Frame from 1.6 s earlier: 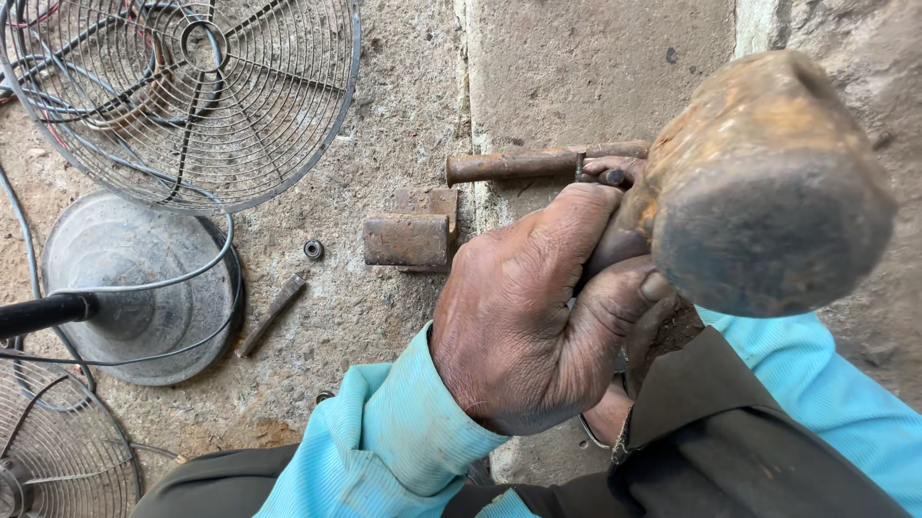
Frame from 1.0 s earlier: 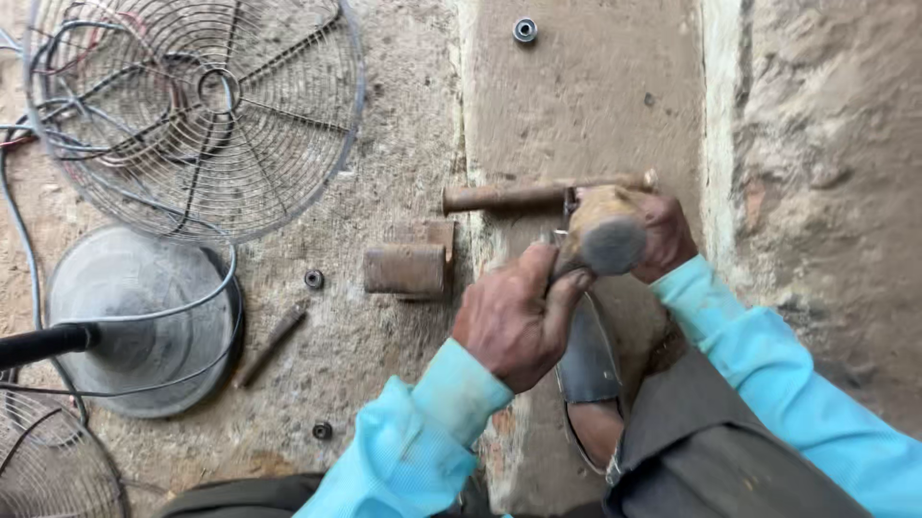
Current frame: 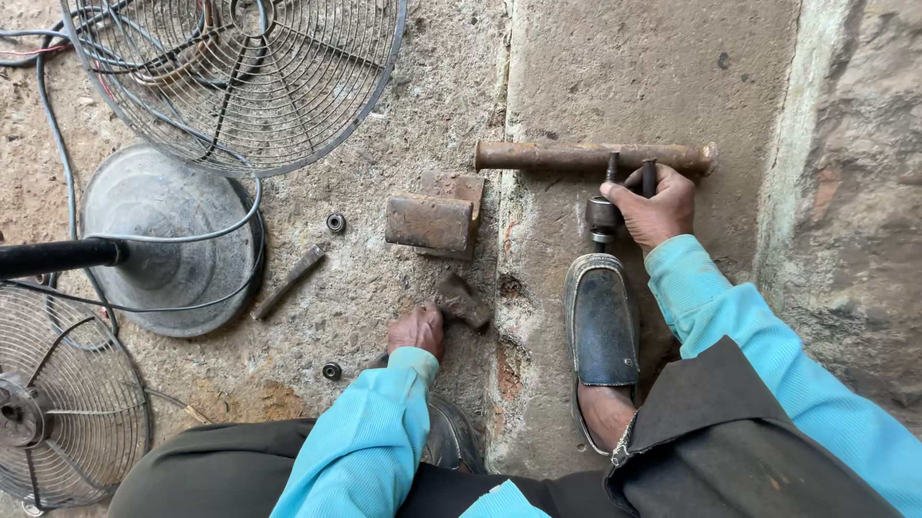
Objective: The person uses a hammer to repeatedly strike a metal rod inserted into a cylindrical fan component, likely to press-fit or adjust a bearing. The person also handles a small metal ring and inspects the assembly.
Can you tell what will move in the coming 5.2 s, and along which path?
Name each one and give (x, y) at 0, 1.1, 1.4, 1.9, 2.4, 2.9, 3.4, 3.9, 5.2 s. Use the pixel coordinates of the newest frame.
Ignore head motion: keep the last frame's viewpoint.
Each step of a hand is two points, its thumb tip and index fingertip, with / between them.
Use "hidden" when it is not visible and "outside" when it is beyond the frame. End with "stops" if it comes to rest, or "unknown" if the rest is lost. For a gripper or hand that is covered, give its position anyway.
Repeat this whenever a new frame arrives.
rusty hammer: (439, 311) (441, 311) (441, 313) (432, 318) (506, 277) (512, 230) (536, 196) (550, 190) (575, 197)
dark steel punch: (648, 180) (650, 192) (649, 202) (689, 175) (660, 147) (640, 153) (637, 155) (639, 154) (663, 161)
left hand: (428, 320)/(426, 316) (434, 318)/(428, 310) (434, 317)/(429, 308) (441, 326)/(431, 309) (516, 291)/(507, 288) (531, 259)/(520, 262) (557, 236)/(546, 225) (568, 234)/(556, 220) (578, 234)/(565, 228)
right hand: (609, 188)/(628, 192) (610, 189)/(634, 188) (613, 186)/(635, 185) (681, 154)/(677, 138) (649, 144)/(655, 131) (629, 160)/(626, 144) (626, 163)/(620, 146) (625, 165)/(622, 147) (642, 175)/(647, 158)

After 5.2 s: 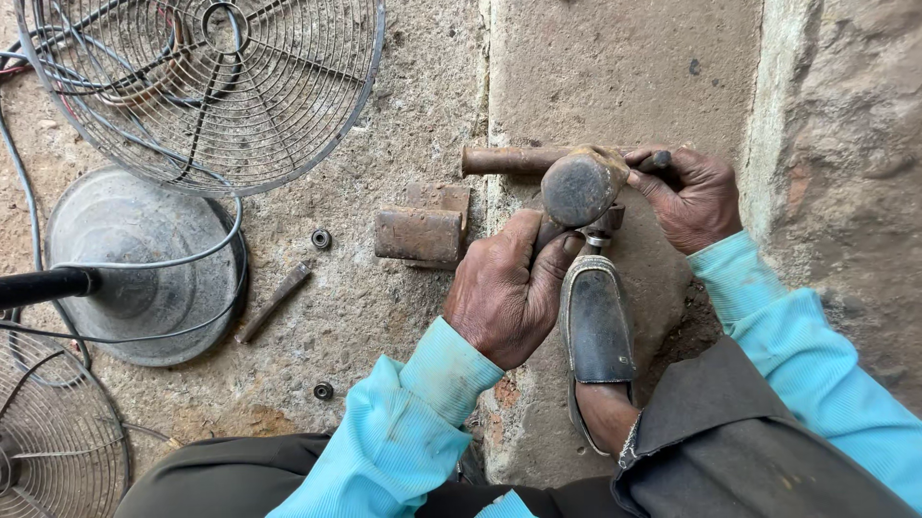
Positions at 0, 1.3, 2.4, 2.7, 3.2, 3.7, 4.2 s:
rusty hammer: (573, 204) (484, 298) (371, 325) stops
dark steel punch: (648, 163) (724, 173) (683, 200) (666, 221) (636, 191) (634, 178) (637, 179)
fan rotor with shaft: (605, 220) (605, 220) (605, 220) (629, 225) (606, 211) (604, 200) (604, 199)
rusty metal pipe: (555, 160) (555, 160) (607, 78) (619, 92) (616, 113) (605, 134) (604, 135)
left hand: (573, 240)/(559, 234) (474, 319)/(468, 325) (474, 160)/(498, 107) (482, 150)/(504, 120) (487, 151)/(503, 125) (490, 161)/(498, 146) (489, 160)/(497, 144)
right hand: (628, 177)/(632, 160) (725, 151)/(720, 150) (649, 195)/(663, 198) (632, 217)/(641, 213) (608, 195)/(611, 188) (614, 184)/(610, 180) (609, 181)/(614, 180)

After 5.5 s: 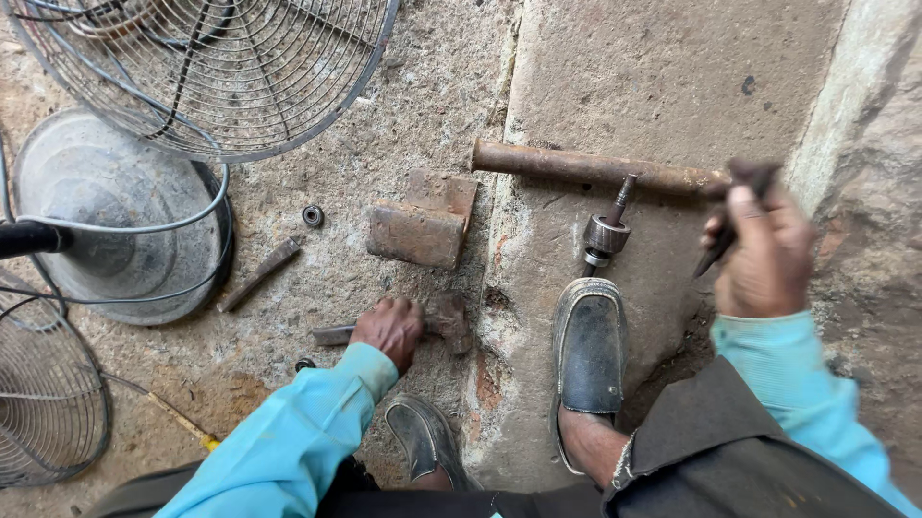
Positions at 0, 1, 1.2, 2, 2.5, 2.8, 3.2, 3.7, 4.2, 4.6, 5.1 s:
rusty hammer: (411, 329) (473, 352) (482, 351) (518, 326) (561, 345) (572, 342) (579, 350) hidden (529, 340) (468, 331) (402, 331)
dark steel punch: (732, 223) (695, 229) (690, 236) (666, 197) (666, 195) (666, 198) (663, 210) (689, 212) (715, 214) (711, 232) (691, 225)
left hand: (400, 335)/(404, 318) (497, 356)/(483, 352) (498, 348)/(490, 336) (543, 312)/(522, 309) (579, 320)/(568, 294) (583, 316)/(570, 289) (583, 320)/(571, 288) (630, 443)/(610, 382) (526, 319)/(521, 321) (446, 348)/(442, 340) (401, 331)/(402, 319)
right hand: (738, 188)/(733, 168) (680, 229)/(690, 212) (677, 239)/(686, 221) (635, 204)/(647, 187) (640, 200)/(646, 180) (634, 202)/(646, 180) (624, 204)/(642, 190) (631, 208)/(638, 197) (702, 210)/(712, 197) (700, 221)/(704, 214) (681, 236)/(699, 226)

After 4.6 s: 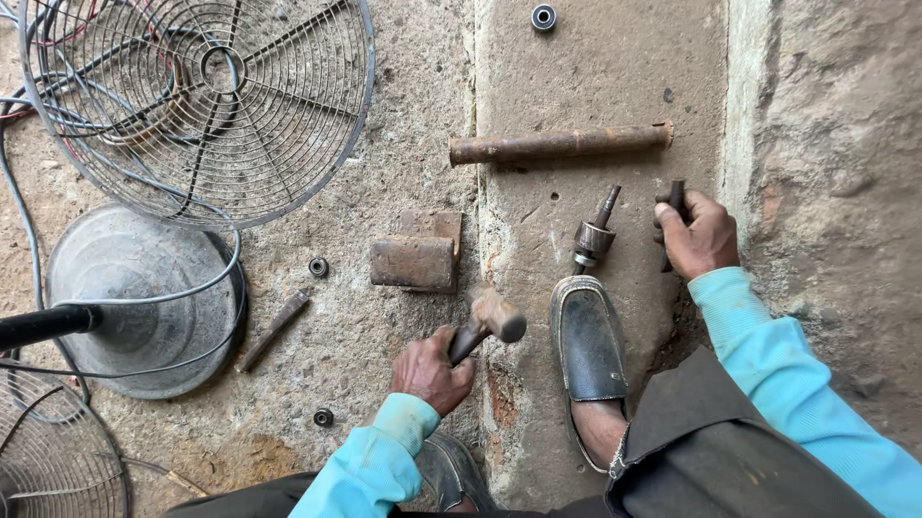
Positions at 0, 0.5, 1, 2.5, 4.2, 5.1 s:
rusty hammer: (478, 328) (417, 359) (400, 361) (364, 365) (474, 328) (511, 266)
dark steel punch: (674, 219) (657, 217) (643, 225) (621, 221) (653, 164) (619, 187)
fan rotor with shaft: (594, 240) (594, 240) (595, 236) (580, 235) (572, 254) (572, 254)
rusty metal pipe: (562, 144) (562, 144) (562, 144) (574, 174) (531, 213) (531, 213)
left hand: (461, 360)/(456, 355) (415, 364)/(415, 353) (473, 334)/(465, 341) (486, 205)/(501, 170) (491, 321)/(478, 313) (507, 278)/(508, 297)
right hand: (662, 211)/(665, 206) (651, 228)/(663, 216) (616, 214)/(619, 215) (594, 222)/(597, 213) (626, 140)/(618, 127) (606, 197)/(616, 187)

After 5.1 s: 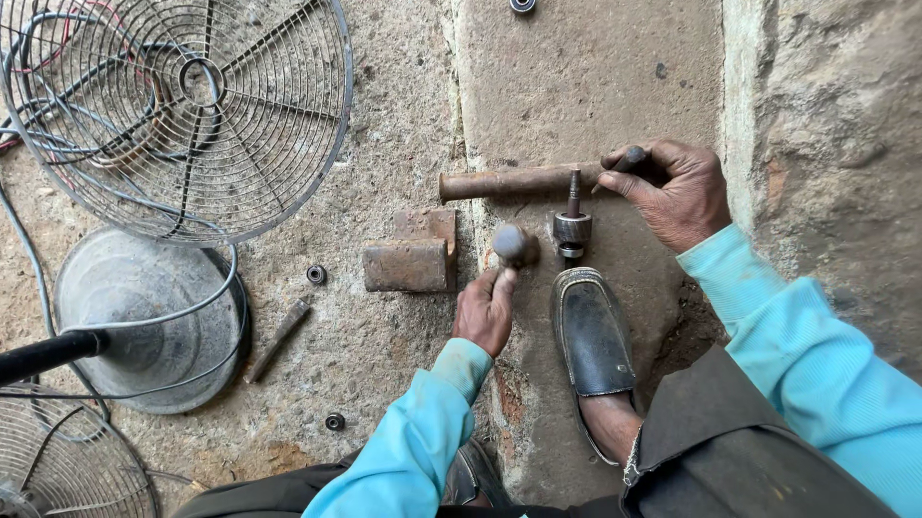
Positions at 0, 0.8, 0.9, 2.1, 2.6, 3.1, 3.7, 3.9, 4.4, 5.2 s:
rusty hammer: (509, 259) (519, 221) (525, 222) (507, 254) (506, 259) (508, 259) (578, 298) (501, 339) (412, 382) (372, 333)
dark steel punch: (619, 167) (599, 180) (598, 181) (613, 183) (613, 185) (611, 186) (636, 204) (672, 181) (638, 237) (635, 204)
rusty metal pipe: (550, 180) (550, 180) (550, 180) (550, 180) (550, 180) (550, 180) (550, 180) (550, 180) (550, 180) (578, 157)
left hand: (509, 271)/(513, 290) (535, 240)/(535, 244) (540, 238)/(538, 247) (537, 272)/(539, 271) (545, 271)/(547, 257) (545, 269)/(546, 258) (577, 295)/(570, 284) (503, 355)/(500, 358) (426, 374)/(425, 361) (496, 181)/(507, 148)
right hand: (606, 178)/(616, 166) (584, 191)/(591, 172) (585, 194)/(592, 174) (593, 192)/(599, 173) (593, 195)/(600, 174) (594, 195)/(599, 172) (618, 194)/(618, 177) (666, 175)/(669, 162) (586, 240)/(616, 233) (591, 214)/(620, 214)

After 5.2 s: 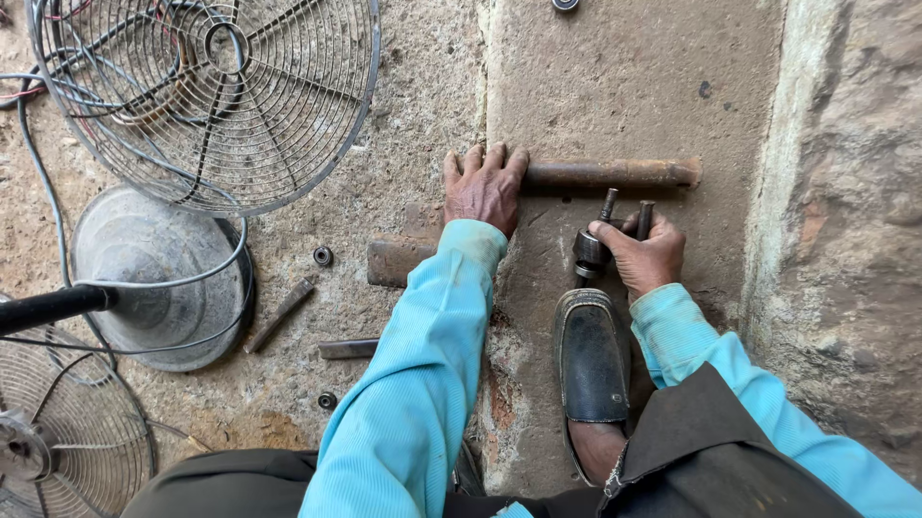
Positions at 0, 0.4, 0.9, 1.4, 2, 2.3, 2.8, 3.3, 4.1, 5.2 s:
rusty hammer: (360, 348) (360, 348) (360, 348) (360, 348) (360, 348) (360, 348) (360, 348) (384, 360) (450, 347) (485, 379)
dark steel punch: (644, 223) (643, 218) (640, 213) (640, 216) (640, 215) (636, 214) (683, 214) (652, 246) (642, 217) (642, 215)
rusty metal pipe: (588, 174) (588, 175) (585, 171) (579, 170) (581, 181) (581, 181) (558, 193) stops
left hand: (503, 183)/(519, 149) (492, 189)/(519, 155) (490, 188)/(516, 155) (489, 197)/(513, 162) (493, 188)/(511, 170) (484, 196)/(512, 166) (447, 346)/(452, 334) (411, 361)/(407, 334) (481, 333)/(479, 335) (554, 309)/(545, 296)
right hand: (597, 228)/(626, 231) (605, 225)/(628, 227) (602, 218)/(623, 220) (602, 215)/(623, 218) (598, 215)/(622, 219) (597, 216)/(622, 220) (649, 210)/(660, 209) (655, 247)/(656, 238) (640, 219)/(653, 199) (617, 217)/(607, 193)

